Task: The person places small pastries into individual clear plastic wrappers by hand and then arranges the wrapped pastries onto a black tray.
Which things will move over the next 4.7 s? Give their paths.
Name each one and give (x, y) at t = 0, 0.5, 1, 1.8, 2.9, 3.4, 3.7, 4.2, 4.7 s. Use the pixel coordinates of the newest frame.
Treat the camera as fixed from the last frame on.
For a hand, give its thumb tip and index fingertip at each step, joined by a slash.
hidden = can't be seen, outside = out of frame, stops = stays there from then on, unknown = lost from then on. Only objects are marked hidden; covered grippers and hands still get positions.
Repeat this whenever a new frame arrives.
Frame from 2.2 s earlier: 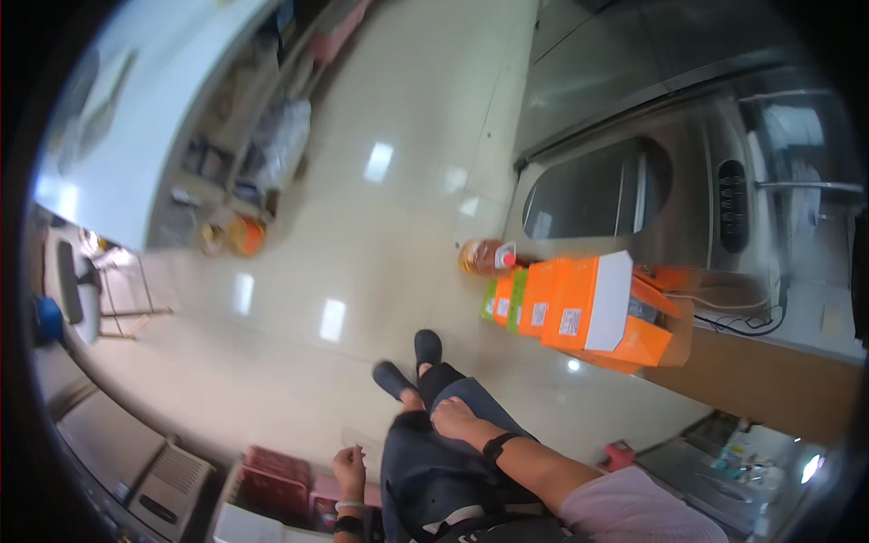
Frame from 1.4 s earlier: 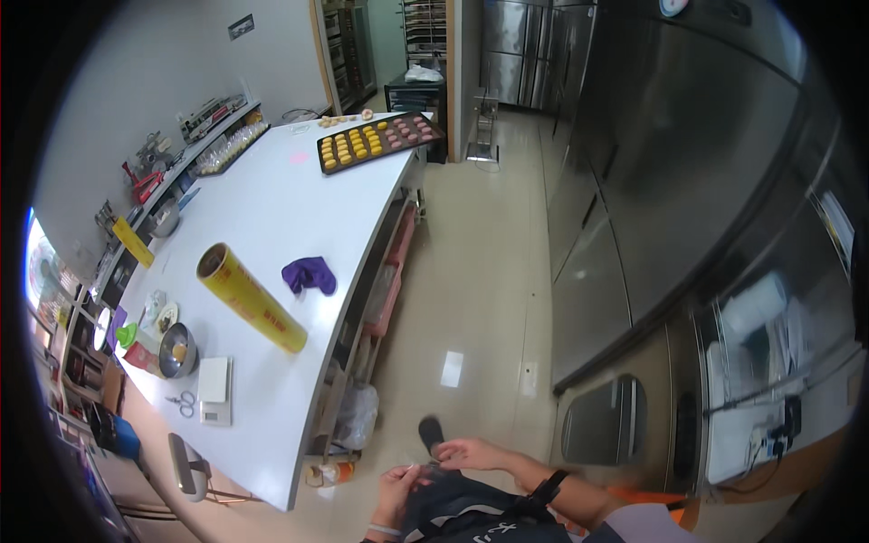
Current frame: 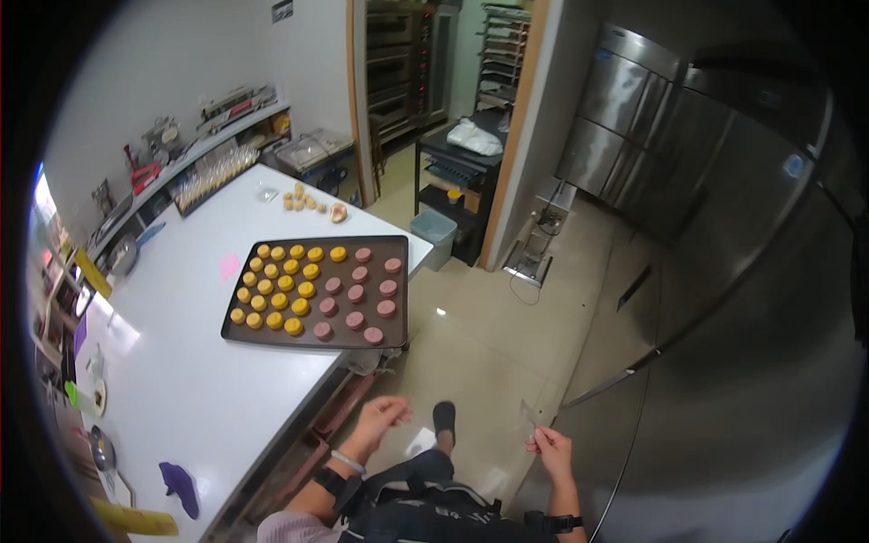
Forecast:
partly eaten peach: (338, 212) (338, 212) (338, 212) (334, 217) hidden hidden hidden hidden (342, 157)
small white slip: (421, 443) (433, 340) hidden hidden hidden hidden hidden hidden hidden
clear plastic wrapper: (528, 419) (575, 309) (543, 218) (419, 168) (382, 166) stops
left hand: (403, 403)/(408, 403) (384, 243)/(369, 241) (347, 233)/(324, 248) (339, 222)/(327, 242) (429, 63)/(409, 54) (430, 60)/(407, 54) (422, 53)/(402, 52) (414, 75)/(399, 66) (356, 158)/(327, 179)
right hand: (537, 432)/(534, 428) (581, 314)/(577, 317) (549, 219)/(546, 223) (426, 165)/(424, 169) (388, 162)/(386, 167) stops

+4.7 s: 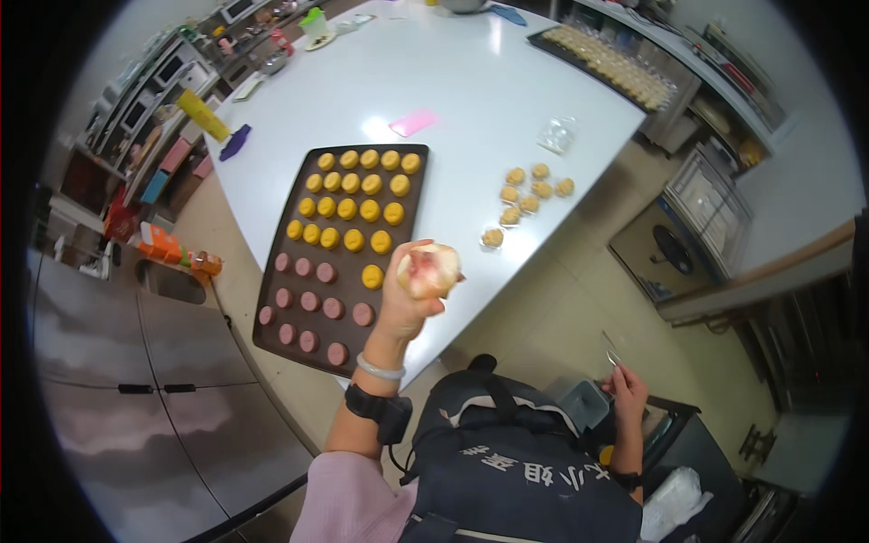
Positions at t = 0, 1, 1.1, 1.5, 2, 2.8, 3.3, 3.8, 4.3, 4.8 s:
partly eaten peach: (429, 270) (436, 286) stops
clear plastic wrapper: (611, 350) (618, 357) (627, 350) (625, 326) (614, 247) (514, 224) (519, 194) (530, 183) (531, 151) (560, 127)
small golden pastry in a clear cup: (563, 187) (563, 187) (563, 187) (563, 187) (563, 187) (560, 188) (560, 184) (559, 181) (548, 125) (568, 121)
left hand: (440, 307)/(433, 242) (433, 319)/(432, 330) (465, 340)/(458, 363) (622, 387)/(598, 411) (603, 279)/(610, 275) (502, 226)/(507, 225) (514, 215)/(511, 211) (524, 201)/(522, 198) (522, 158)/(524, 156) (556, 128)/(551, 129)
right hand: (618, 369)/(615, 363) (625, 379)/(632, 366) (634, 371)/(645, 355) (633, 354)/(624, 335) (633, 279)/(641, 259) (567, 202)/(562, 181) (570, 190)/(558, 179) (569, 186)/(563, 176) (561, 132)/(556, 116) (583, 125)/(572, 110)

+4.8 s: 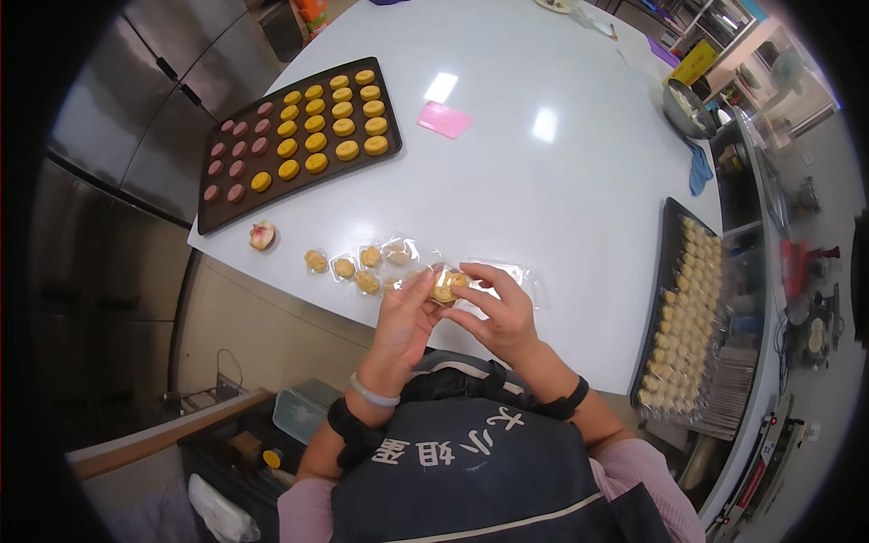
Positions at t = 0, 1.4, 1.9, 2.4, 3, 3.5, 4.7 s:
clear plastic wrapper: (424, 277) (602, 286) stops
small golden pastry in a clear cup: (449, 285) (602, 282) stops
clear plastic wrapper: hidden (495, 287) (565, 251) (534, 243) (449, 284) (388, 312) (365, 336)
left hand: (425, 273)/(440, 268) (477, 335)/(487, 300) (483, 294)/(484, 267) (462, 277)/(467, 280) (451, 296)/(452, 297) (391, 319)/(396, 321) (369, 330)/(375, 328)
right hand: (455, 310)/(462, 285) (510, 294)/(517, 295) (581, 256)/(580, 259) (544, 254)/(542, 246) (477, 296)/(471, 274) (426, 305)/(429, 277) (421, 294)/(421, 266)

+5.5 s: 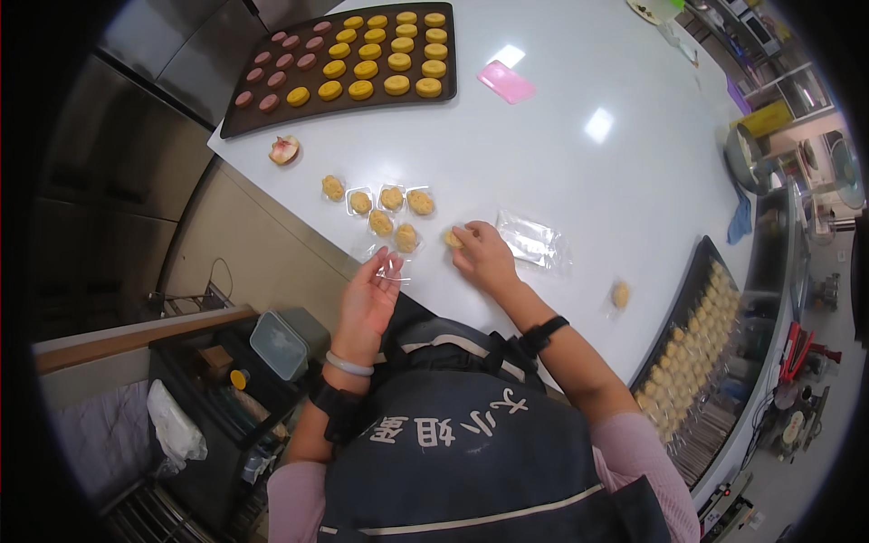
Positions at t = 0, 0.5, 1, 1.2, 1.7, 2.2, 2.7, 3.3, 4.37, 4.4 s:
small golden pastry in a clear cup: (454, 238) (466, 250) (503, 234) (502, 234) (478, 238) (483, 237) (495, 252) (636, 271) stops
clear plastic wrapper: (387, 261) (403, 238) (444, 218) (450, 217) (458, 223) (466, 210) (493, 249) (634, 270) stops
left hand: (375, 257)/(384, 249) (397, 231)/(411, 229) (426, 214)/(440, 212) (430, 211)/(444, 210) (447, 213)/(460, 212) (465, 217)/(480, 217) (503, 264)/(509, 272) (470, 258)/(478, 266) (494, 248)/(500, 217) (496, 243)/(500, 214)
right hand: (460, 250)/(458, 229) (469, 270)/(469, 240) (500, 256)/(511, 225) (500, 257)/(511, 226) (485, 261)/(498, 228) (484, 261)/(511, 220) (510, 274)/(517, 265) (626, 279)/(629, 275) (589, 240)/(589, 237) (595, 241)/(595, 238)

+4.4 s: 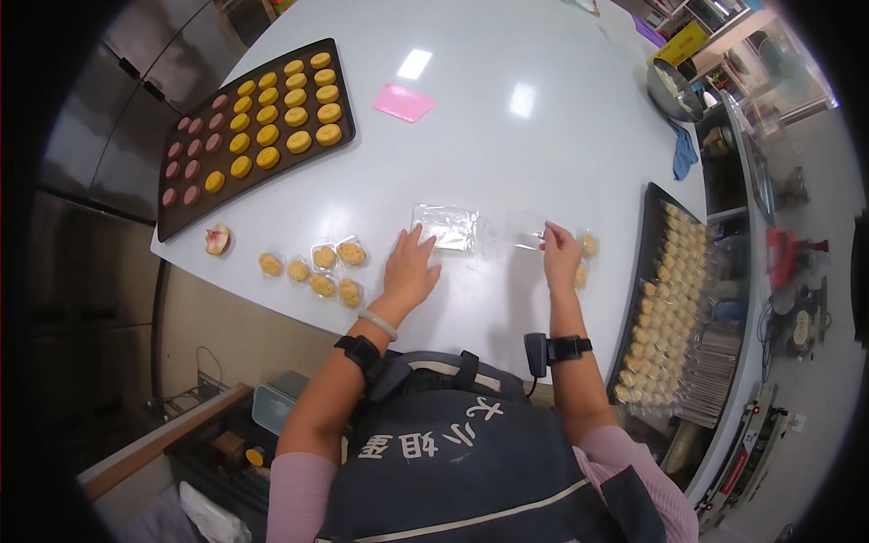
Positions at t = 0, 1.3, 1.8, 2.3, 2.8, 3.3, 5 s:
small golden pastry in a clear cup: (350, 252) (352, 251) (353, 252) (363, 291) (377, 289) (382, 284) (389, 288)
clear plastic wrapper: (523, 236) (330, 310) (321, 300) (339, 277) (347, 278) (358, 278) (392, 288)
left hand: (436, 267)/(431, 237) (314, 321)/(320, 313) (305, 301)/(314, 296) (321, 286)/(331, 277) (325, 284)/(340, 274) (329, 281)/(351, 267) (400, 298)/(410, 308)
right hand: (535, 230)/(534, 226) (354, 264)/(356, 235) (368, 263)/(360, 238) (384, 301)/(374, 276) (391, 306)/(388, 285) (393, 303)/(392, 282) (424, 312)/(413, 288)

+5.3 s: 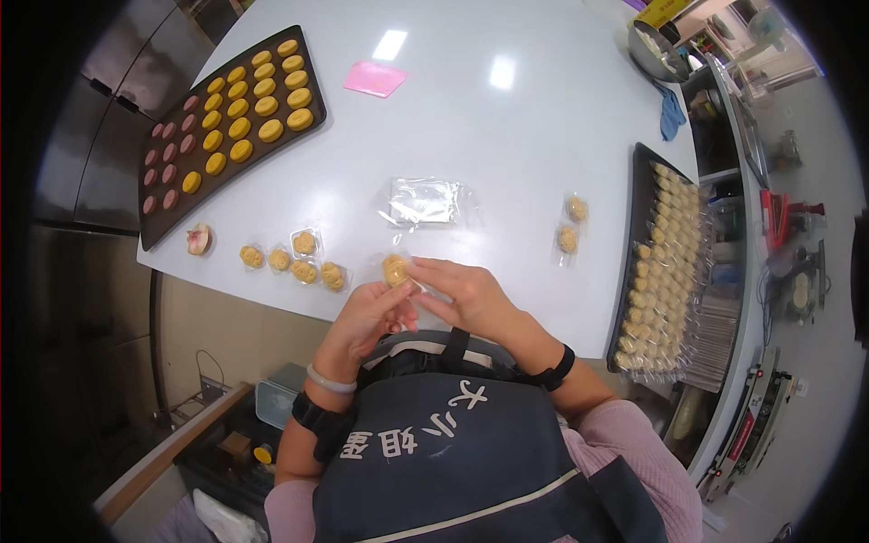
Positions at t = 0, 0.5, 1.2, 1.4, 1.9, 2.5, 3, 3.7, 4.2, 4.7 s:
small golden pastry in a clear cup: (396, 270) (402, 261) (384, 262) (380, 258) (381, 256) (379, 268) (383, 269) (528, 178) (578, 180) (582, 195)
clear plastic wrapper: (398, 273) (406, 270) (386, 265) (384, 264) (381, 262) (381, 269) (392, 274) (528, 180) (577, 182) (584, 196)
left hand: (406, 281)/(416, 296) (392, 257)/(412, 246) (363, 254)/(389, 229) (361, 254)/(381, 226) (366, 256)/(384, 226) (392, 270)/(384, 234) (397, 269)/(398, 239) (393, 267)/(405, 256) (373, 284)/(383, 276) (429, 228)/(430, 197)
right hand: (427, 297)/(413, 270) (435, 287)/(422, 256) (418, 274)/(426, 270) (419, 269)/(422, 259) (419, 264)/(420, 244) (422, 268)/(417, 251) (418, 270)/(421, 258) (546, 194)/(545, 192) (581, 184)/(595, 182) (470, 201)/(462, 177)

